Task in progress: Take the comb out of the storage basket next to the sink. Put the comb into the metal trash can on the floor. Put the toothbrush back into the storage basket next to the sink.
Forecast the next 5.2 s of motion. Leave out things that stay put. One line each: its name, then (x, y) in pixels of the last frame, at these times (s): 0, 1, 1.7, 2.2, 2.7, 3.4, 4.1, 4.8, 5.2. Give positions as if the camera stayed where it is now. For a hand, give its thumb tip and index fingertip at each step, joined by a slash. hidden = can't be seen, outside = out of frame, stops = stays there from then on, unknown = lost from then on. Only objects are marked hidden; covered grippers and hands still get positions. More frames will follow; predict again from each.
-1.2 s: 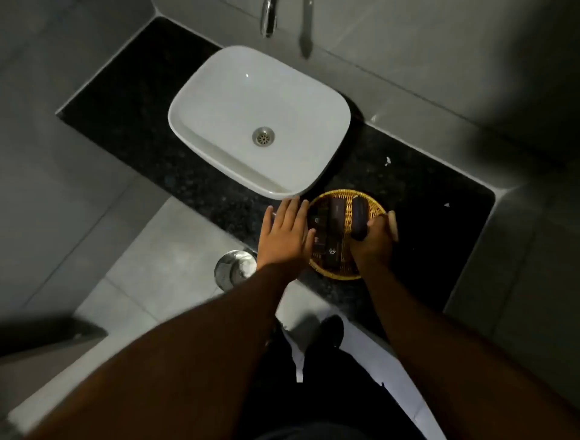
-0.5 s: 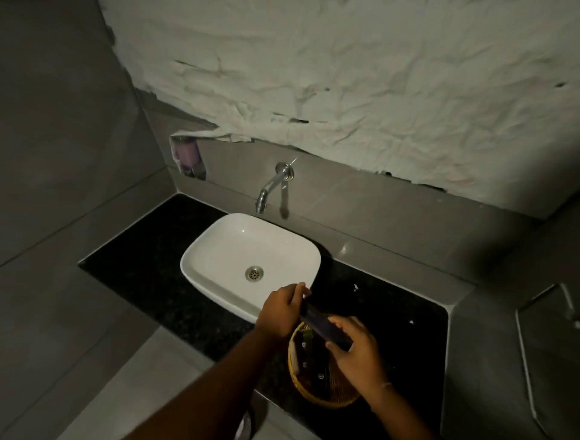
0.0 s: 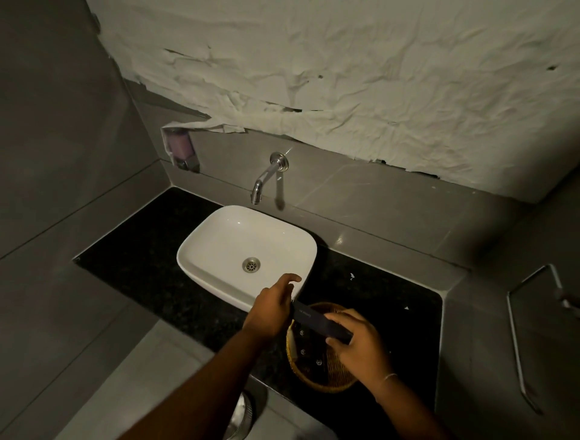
long dark cardboard box: (322, 324) (313, 292) (259, 308) (270, 289) (283, 279) (204, 390) (194, 409) stops
white toothbrush: hidden hidden hidden hidden hidden (312, 340) (316, 380) (303, 342) (325, 347)
left hand: (292, 287)/(300, 281) (321, 294)/(321, 296) (319, 335)/(312, 315) (314, 333)/(308, 310) (317, 323)/(313, 304) (204, 401)/(193, 390) (188, 420)/(174, 415) (200, 335)/(201, 328) (312, 356)/(325, 334)
right hand: (325, 342)/(324, 317) (317, 319)/(318, 313) (331, 328)/(318, 326) (321, 337)/(310, 341) (316, 352)/(310, 358) (326, 348)/(331, 366) (333, 388)/(331, 413) (317, 350)/(316, 373) (329, 338)/(329, 352)

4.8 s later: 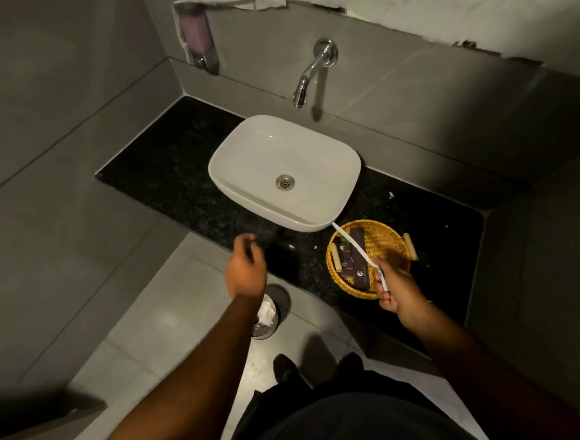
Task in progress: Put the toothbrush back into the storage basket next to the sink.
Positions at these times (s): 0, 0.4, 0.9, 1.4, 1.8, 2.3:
white toothbrush: (360, 252) (380, 257) (374, 241) (373, 256) (378, 262) (377, 265)
small toothpaste tube: hidden (390, 267) (402, 242) (401, 243) (396, 253) (387, 258)
left hand: (254, 245)/(253, 238) (369, 265)/(380, 245) (373, 247)/(376, 255) (370, 251)/(366, 254) (373, 255)/(372, 258) (375, 258)/(370, 258)
right hand: (373, 260)/(375, 279) (385, 249)/(383, 262) (404, 244)/(397, 246) (397, 248)/(396, 257) (394, 259)/(392, 266) (387, 269)/(389, 274)

